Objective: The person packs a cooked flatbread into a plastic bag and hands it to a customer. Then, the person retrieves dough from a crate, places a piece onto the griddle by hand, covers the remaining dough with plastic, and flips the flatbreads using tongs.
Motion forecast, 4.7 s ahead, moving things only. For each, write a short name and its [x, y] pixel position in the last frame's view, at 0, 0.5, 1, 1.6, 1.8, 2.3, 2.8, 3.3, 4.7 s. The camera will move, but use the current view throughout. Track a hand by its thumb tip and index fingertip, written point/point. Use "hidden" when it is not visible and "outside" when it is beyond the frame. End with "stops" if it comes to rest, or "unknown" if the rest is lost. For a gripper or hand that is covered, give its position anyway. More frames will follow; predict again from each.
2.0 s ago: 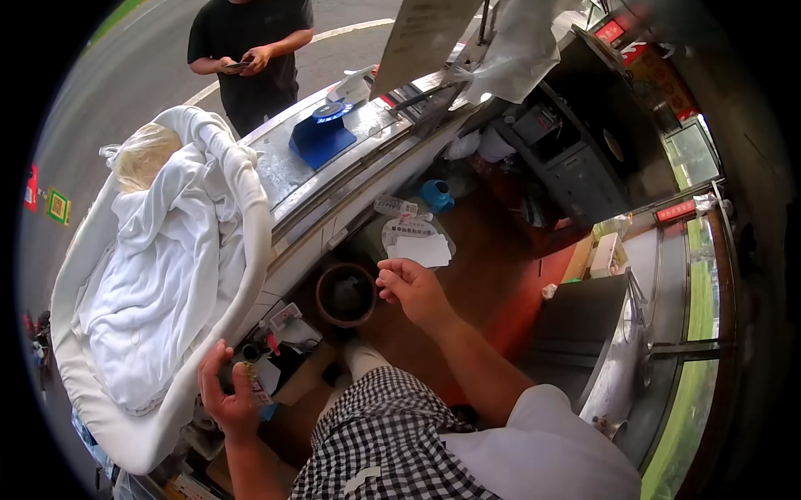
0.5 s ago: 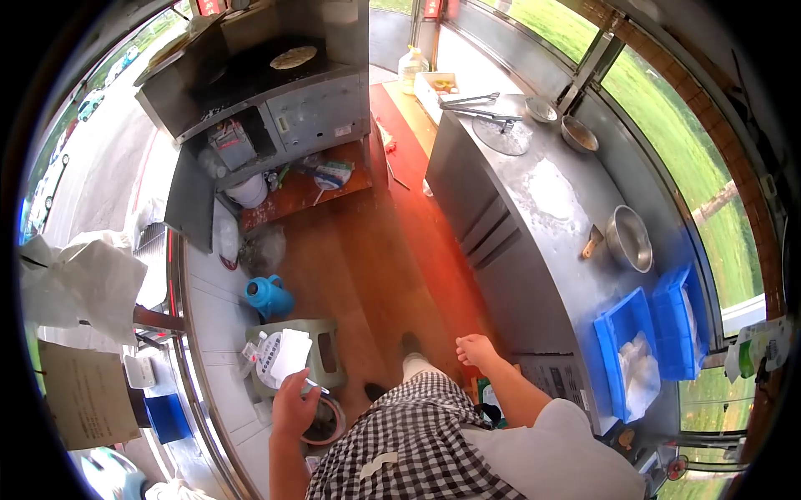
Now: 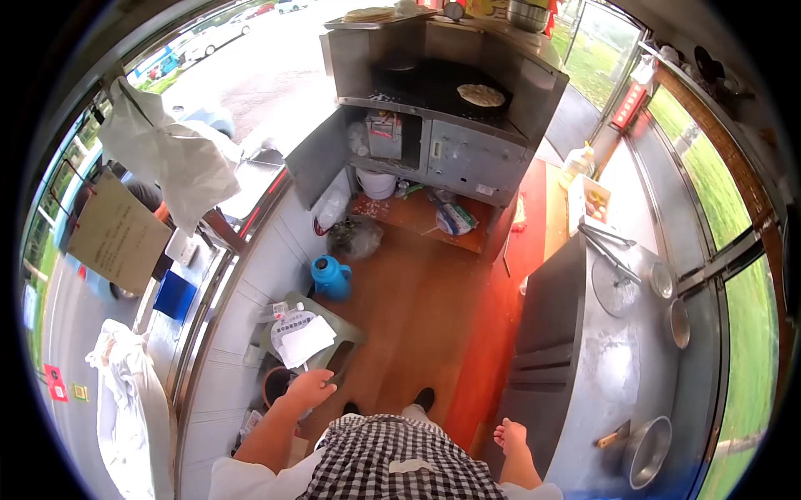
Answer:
white cigarette: [305, 367] [309, 377] [311, 374] [313, 371] [321, 373] [321, 373] [321, 373] [330, 376] hidden
left hand: [333, 388]/[329, 376] [323, 415]/[319, 419] [323, 372]/[319, 373] [325, 392]/[322, 395] [327, 391]/[325, 393] [335, 377]/[331, 380] [324, 390]/[322, 393] [320, 379]/[315, 386] [476, 250]/[470, 248]
right hand: [505, 419]/[502, 423] [515, 399]/[511, 404] [514, 396]/[510, 399] [521, 391]/[517, 396] [528, 389]/[525, 392] [545, 386]/[551, 394] [548, 379]/[550, 387] [551, 378]/[554, 390] [553, 374]/[556, 384]

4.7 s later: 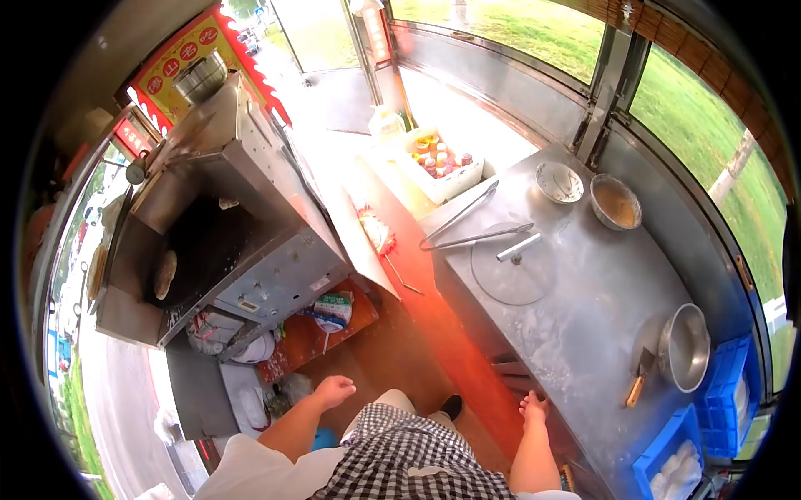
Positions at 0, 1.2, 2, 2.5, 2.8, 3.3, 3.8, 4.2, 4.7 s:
blue plastic dough crate: hidden hidden [582, 428] [582, 428] [582, 428] [583, 413] [570, 431] [543, 460] [490, 475]
steel cabinet door: [551, 431] [549, 499] outside outside outside outside outside outside outside
left hand: [354, 390]/[350, 386] [439, 353]/[435, 351] [523, 413]/[519, 412] [560, 396]/[555, 396] [566, 386]/[562, 385] [572, 379]/[566, 381] [554, 390]/[551, 389] [499, 418]/[503, 413] [435, 415]/[435, 414]
right hand: [531, 393]/[543, 391] [468, 496]/outside outside outside outside outside outside outside outside

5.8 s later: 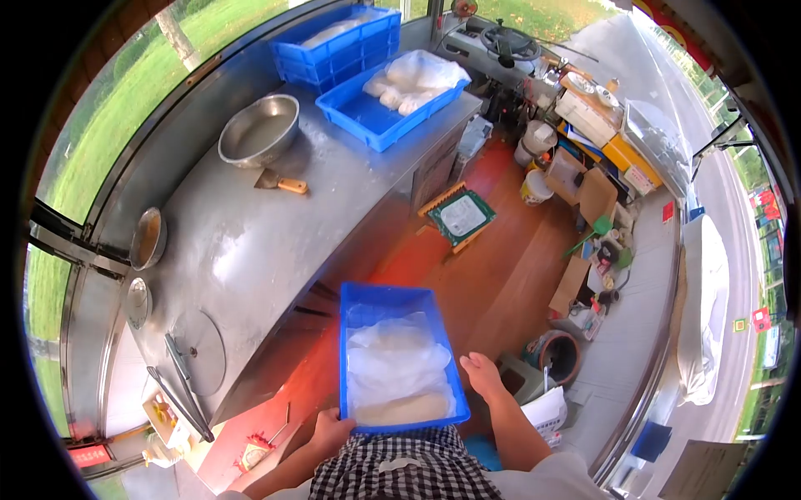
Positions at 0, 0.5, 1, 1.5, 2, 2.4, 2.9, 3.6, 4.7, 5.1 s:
blue plastic dough crate: [398, 356] [465, 225] [409, 124] [389, 99] stops
oblong raw dough piece: [400, 335] [485, 196] [405, 89] [376, 64] [369, 52] [369, 52] [369, 52] [367, 65] [372, 37] [384, 44]
thin translucent plastic bag: [394, 340] [465, 208] [402, 109] [378, 81] [370, 74] [370, 74] [370, 74] [368, 85] [382, 62] [390, 73]
left hand: [354, 422]/[356, 421] [396, 324]/[399, 314] [368, 186]/[369, 188] [374, 129]/[370, 141] [361, 81]/[350, 81] [365, 73]/[355, 62] [393, 84]/[394, 83] [394, 83]/[395, 81] [387, 72]/[382, 65] [402, 84]/[402, 75]
right hand: [462, 360]/[469, 359] [534, 283]/[538, 287] [477, 131]/[483, 134] [442, 80]/[445, 81] [389, 48]/[384, 37] [386, 59]/[382, 63] [378, 65]/[373, 63] [373, 75]/[374, 76] [392, 60]/[392, 61] [403, 66]/[393, 61]

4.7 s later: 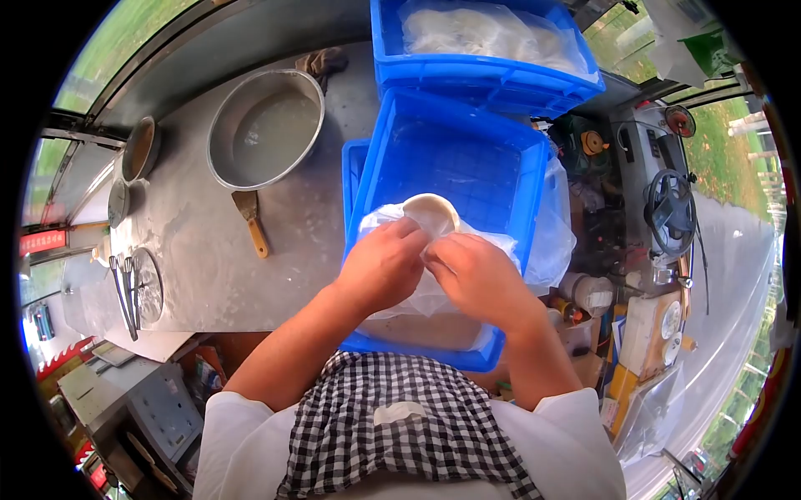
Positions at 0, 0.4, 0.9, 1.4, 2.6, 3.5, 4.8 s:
oblong raw dough piece: [431, 215] [434, 251] [440, 243] [434, 233] [465, 207] [485, 216] [485, 254]
thin translucent plastic bag: [428, 237] [425, 262] [431, 264] [423, 265] [431, 243] [435, 246] [407, 234]
left hand: [421, 256]/[429, 237] [409, 310]/[423, 298] [401, 269]/[410, 244] [408, 242]/[412, 231] [415, 216]/[398, 216] [422, 227]/[417, 227] [349, 155]/[368, 161]
right hand: [437, 263]/[438, 260] [459, 261]/[461, 233] [458, 280]/[458, 258] [439, 243]/[439, 221] [474, 176]/[483, 172] [458, 235]/[461, 230] [512, 282]/[511, 275]

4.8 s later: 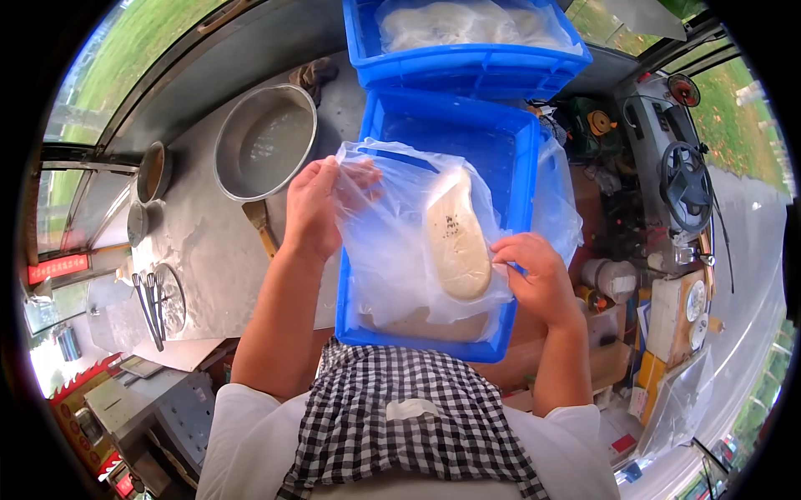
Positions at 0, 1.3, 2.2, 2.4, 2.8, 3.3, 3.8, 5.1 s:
oblong raw dough piece: [457, 235] [443, 237] [240, 292] [245, 313] [203, 374] [181, 372] [182, 390] [198, 473]
thin translucent plastic bag: [400, 227] [386, 227] [321, 246] [338, 264] [313, 251] [390, 207] [432, 170] hidden
thin translucent plastic sheet: [469, 231] [485, 229] [494, 168] [487, 191] [487, 191] hidden hidden hidden
left hand: [330, 157]/[350, 160] [426, 254]/[436, 221] [207, 304]/[225, 253] [214, 323]/[234, 268] [185, 378]/[192, 338] [171, 387]/[166, 354] [175, 403]/[170, 375] [209, 474]/[211, 468]
right hand: [507, 266]/[503, 258] [498, 243]/[496, 230] [540, 168]/[585, 143] [357, 278]/[402, 203] [295, 279]/[305, 239] [381, 205]/[389, 171] [515, 169]/[552, 144] [187, 480]/[186, 475]

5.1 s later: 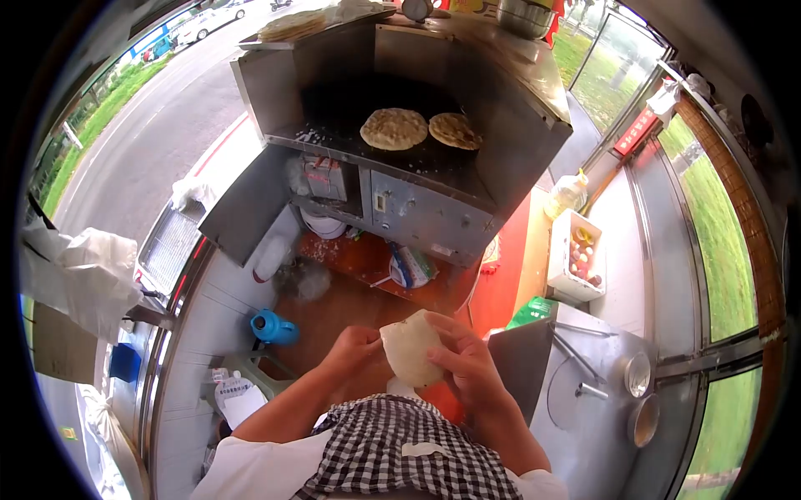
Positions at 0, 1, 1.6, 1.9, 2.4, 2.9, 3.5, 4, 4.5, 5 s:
oblong raw dough piece: [412, 347] [345, 81] [357, 89] [358, 95] [362, 100] [366, 107] [372, 109] [377, 100] stops
white cigarette: hidden [335, 127] [344, 130] [348, 132] [360, 136] [372, 141] [377, 146] [379, 146] [371, 145] [367, 145]
left hand: [389, 343]/[391, 339] [347, 83]/[355, 79] [364, 116]/[368, 102] [366, 118]/[373, 106] [375, 119]/[383, 105] [369, 118]/[373, 108] [379, 114]/[384, 100] [363, 132]/[374, 119] [365, 133]/[371, 114] [368, 141]/[379, 119]
right hand: [429, 350]/[427, 316] [343, 112]/[362, 106] [366, 122]/[371, 122] [365, 122]/[369, 124] [376, 129]/[380, 130] [388, 135]/[390, 136] [391, 140]/[392, 141] [395, 142]/[397, 142] [388, 139]/[391, 140] [388, 141]/[392, 139]

